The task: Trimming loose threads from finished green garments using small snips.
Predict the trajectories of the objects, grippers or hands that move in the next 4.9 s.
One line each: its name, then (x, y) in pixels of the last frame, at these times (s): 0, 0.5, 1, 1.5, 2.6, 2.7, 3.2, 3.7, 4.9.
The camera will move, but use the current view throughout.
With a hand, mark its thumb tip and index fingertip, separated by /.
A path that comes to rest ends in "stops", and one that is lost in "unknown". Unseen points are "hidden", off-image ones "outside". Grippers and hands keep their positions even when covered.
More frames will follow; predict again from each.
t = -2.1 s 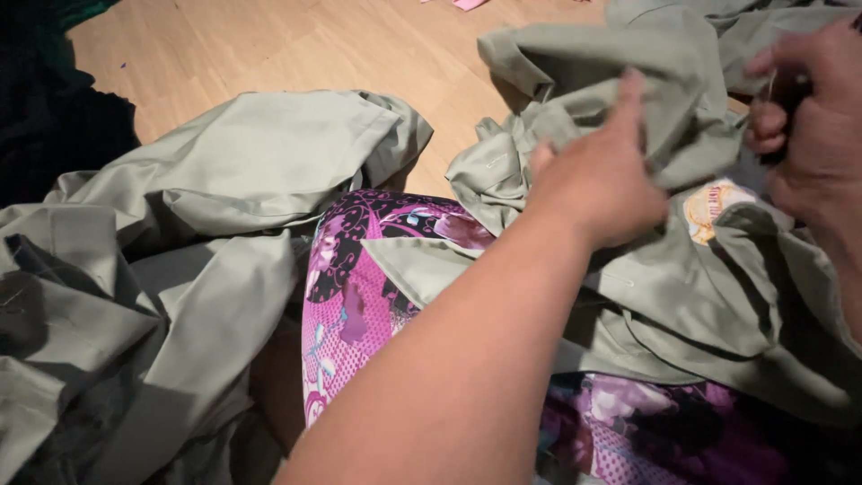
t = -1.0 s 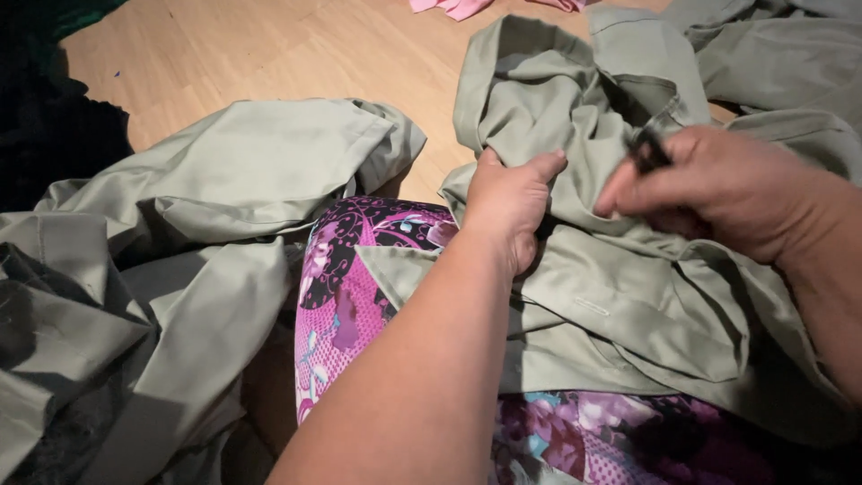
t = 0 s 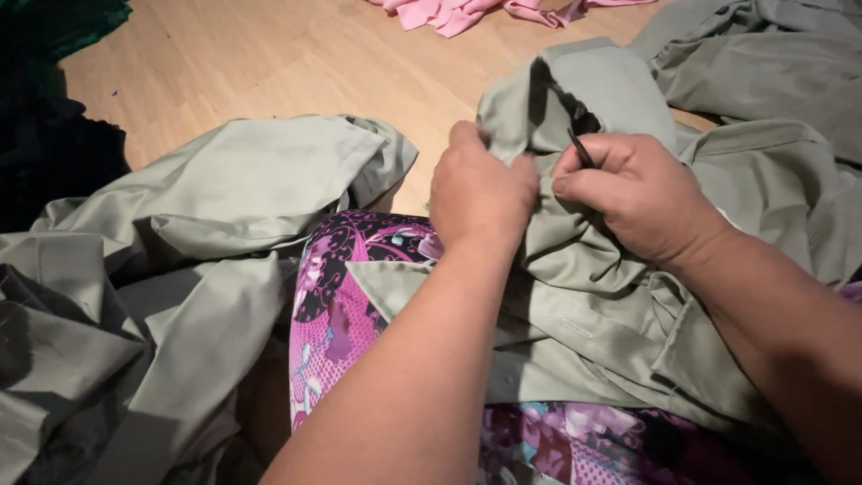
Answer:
black thread snips: (583, 154) (595, 147) (586, 175) (590, 203) (553, 113) (568, 124) (597, 127) (574, 142) (551, 134)
sage green shirt with patch: (606, 263) (592, 258) (590, 262) (608, 275) (581, 254) (581, 261) (591, 268) (588, 259) (582, 261)
left hand: (521, 160)/(487, 148) (426, 146)/(438, 149) (416, 170)/(400, 152) (518, 184)/(512, 194) (463, 149)/(458, 158) (464, 146)/(456, 168) (561, 139)/(527, 144) (487, 107)/(498, 145) (498, 136)/(490, 183)
right hand: (557, 185)/(562, 198) (542, 168)/(559, 184) (541, 205)/(569, 224) (544, 246)/(581, 250) (541, 145)/(533, 131) (548, 146)/(544, 133) (580, 148)/(574, 136) (555, 151)/(546, 132) (518, 143)/(525, 158)

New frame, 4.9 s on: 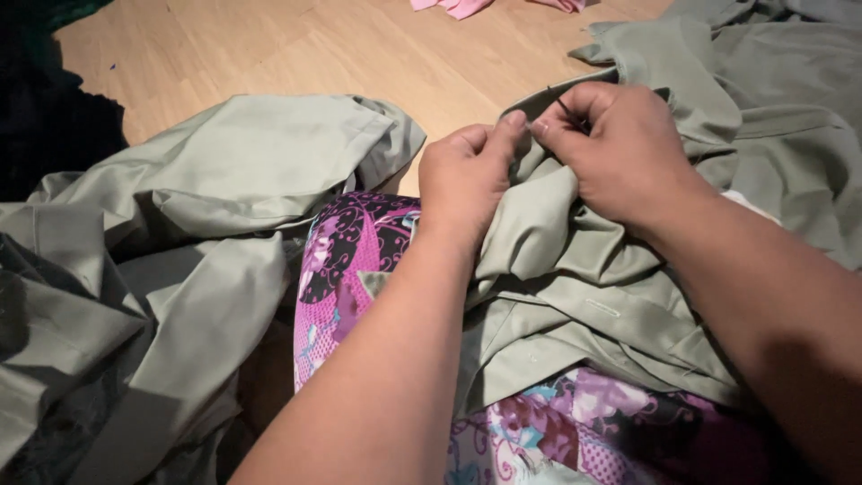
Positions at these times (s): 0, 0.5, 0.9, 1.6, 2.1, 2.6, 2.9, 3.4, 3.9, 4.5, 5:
black thread snips: (574, 116) (552, 119) (535, 108) (525, 127) (539, 114) (639, 68) (633, 89) (658, 110) (670, 114) (672, 78) (649, 144)
sage green shirt with patch: (599, 249) (605, 250) (605, 248) (599, 253) (597, 253) (603, 241) (604, 229) (619, 241) (633, 226) (669, 186) (628, 209)
left hand: (518, 116)/(507, 166) (522, 147)/(526, 138) (473, 117)/(478, 133) (469, 114)/(472, 125) (457, 107)/(462, 118) (591, 128)/(551, 117) (502, 159)/(501, 167) (637, 201)/(510, 102) (512, 143)/(497, 153) (695, 189)/(630, 191) (542, 141)/(530, 134)
right hand: (538, 125)/(545, 141) (531, 129)/(537, 131) (533, 142)/(528, 125) (516, 144)/(536, 120) (536, 126)/(543, 129) (588, 95)/(588, 106) (600, 119)/(580, 121) (642, 162)/(645, 154) (606, 183)/(625, 134) (639, 92)/(626, 125) (590, 184)/(606, 158)

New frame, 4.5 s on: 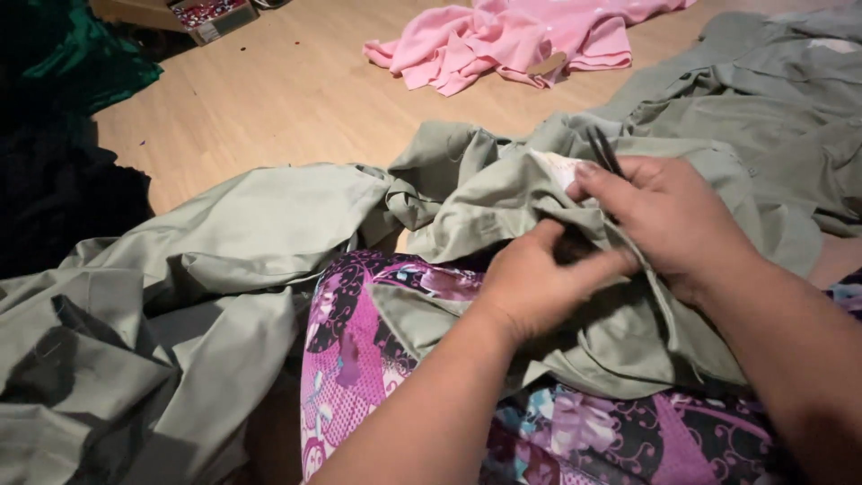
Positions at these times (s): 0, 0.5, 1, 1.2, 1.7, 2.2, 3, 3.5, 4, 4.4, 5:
black thread snips: (606, 158) (597, 207) (637, 181) (645, 177) (576, 192) (550, 225) hidden hidden hidden (667, 150) (669, 157)
sage green shirt with patch: (613, 242) (588, 261) (573, 254) (572, 258) (561, 269) (565, 280) (601, 265) (596, 264) (597, 261) (596, 267) (603, 275)
left hand: (623, 247)/(587, 246) (511, 206)/(502, 200) (521, 237)/(494, 209) (511, 214)/(493, 210) (524, 229)/(495, 204) (517, 244)/(504, 203) (462, 184)/(443, 179) (486, 190)/(491, 210) (481, 190)/(481, 230) (481, 189)/(482, 210) (608, 202)/(605, 215)
right hand: (582, 168)/(576, 193) (552, 241)/(566, 219) (591, 202)/(597, 194) (600, 197)/(606, 188) (538, 205)/(538, 192) (547, 242)/(529, 206) (687, 157)/(668, 155) unknown

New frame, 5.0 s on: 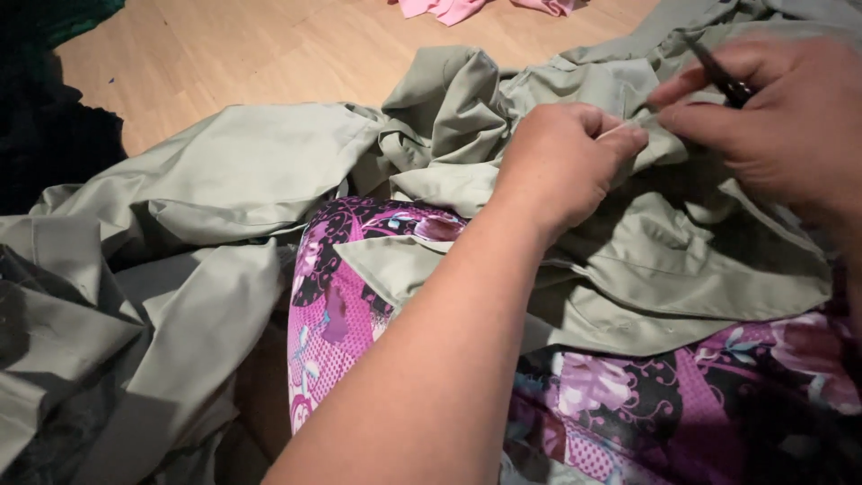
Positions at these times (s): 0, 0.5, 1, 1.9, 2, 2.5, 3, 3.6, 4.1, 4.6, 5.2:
black thread snips: (722, 75) (725, 52) (652, 120) (666, 78) (667, 86) (670, 124) (736, 73) (689, 105) (668, 116) (628, 146) (688, 102)
sage green shirt with patch: (626, 222) (622, 222) (618, 220) (613, 221) (615, 222) (605, 225) (612, 224) (630, 240) (605, 232) (604, 243) (632, 221)
left hand: (642, 134)/(634, 152) (624, 127)/(618, 151) (606, 125)/(614, 137) (582, 108)/(595, 140) (562, 98)/(575, 118) (533, 106)/(552, 129) (549, 109)/(527, 90) (656, 155)/(644, 147) (609, 130)/(607, 161) (595, 149)/(622, 180) (614, 231)/(601, 164)
right hand: (659, 108)/(657, 97) (660, 74)/(668, 95) (662, 126)/(661, 126) (665, 73)/(669, 118) (662, 87)/(647, 114) (611, 141)/(621, 147) (671, 92)/(684, 113) (641, 142)/(658, 161) (607, 155)/(594, 126) (590, 170)/(603, 189) (638, 126)/(661, 64)

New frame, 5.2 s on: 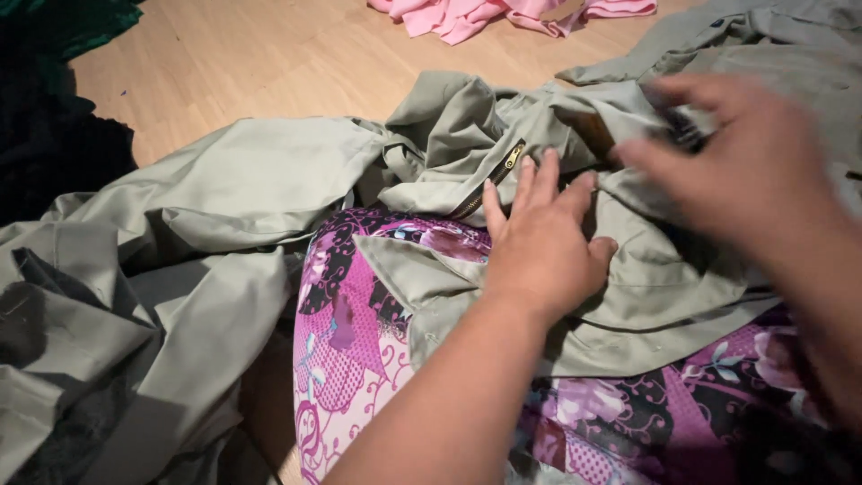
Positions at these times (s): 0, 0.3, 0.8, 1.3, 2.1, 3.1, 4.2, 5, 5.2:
black thread snips: (677, 125) (638, 163) (728, 130) (603, 180) (784, 93) (819, 86) (579, 159) (619, 102) (643, 114)
sage green shirt with patch: (626, 236) (617, 238) (611, 224) (602, 249) (611, 226) (612, 217) (566, 235) stops
left hand: (610, 245)/(597, 181) (598, 229)/(573, 199) (509, 196)/(447, 169) (554, 206)/(559, 147) (478, 204)/(486, 172) (543, 225)/(552, 203) (445, 145)/(450, 151) (484, 191)/(476, 157) (469, 186)/(455, 153)
right hand: (631, 147)/(652, 90) (638, 188)/(646, 159) (701, 152)/(719, 126) (577, 198)/(580, 140) (711, 118)/(721, 121) (771, 118)/(811, 67) (557, 174)/(556, 170) (596, 115)/(581, 103) (606, 133)/(608, 118)

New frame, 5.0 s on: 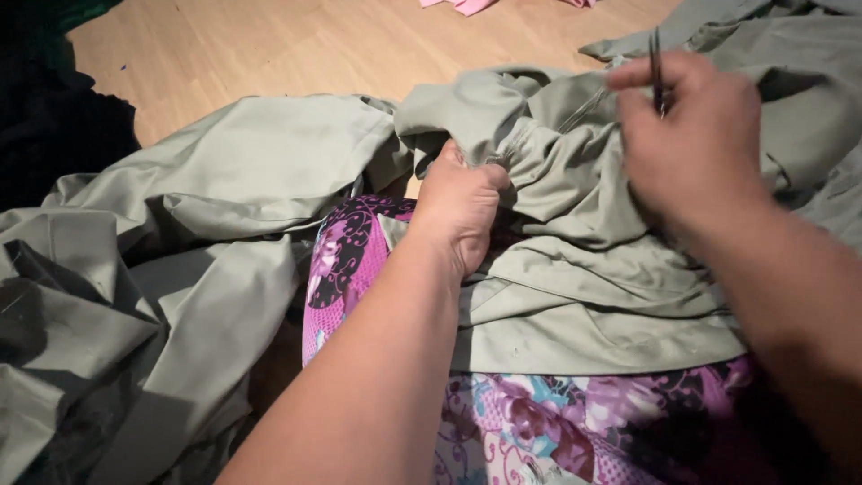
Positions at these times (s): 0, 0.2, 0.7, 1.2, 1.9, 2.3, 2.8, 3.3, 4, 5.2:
black thread snips: (657, 81) (679, 94) (706, 87) (749, 84) (698, 112) (623, 149) (755, 99) (712, 134) hidden (656, 139)
sage green shirt with patch: (586, 229) (587, 231) (576, 226) (600, 220) (607, 232) (598, 242) (650, 220) (642, 225) (636, 220) (616, 238)
left hand: (503, 179)/(494, 141) (487, 173)/(471, 137) (472, 158)/(444, 135) (475, 135)/(458, 176) (561, 103)/(567, 150) (547, 153)/(551, 162) (620, 242)/(591, 241) (594, 225)/(579, 228) (531, 152)/(471, 117) (583, 149)/(573, 163)
right hand: (630, 96)/(613, 82) (636, 115)/(639, 99) (649, 94)/(670, 82) (686, 93)/(703, 76) (632, 118)/(642, 111) (575, 156)/(572, 145) (714, 110)/(718, 96) (673, 146)/(663, 141) (798, 166)/(799, 134) (583, 177)/(615, 146)

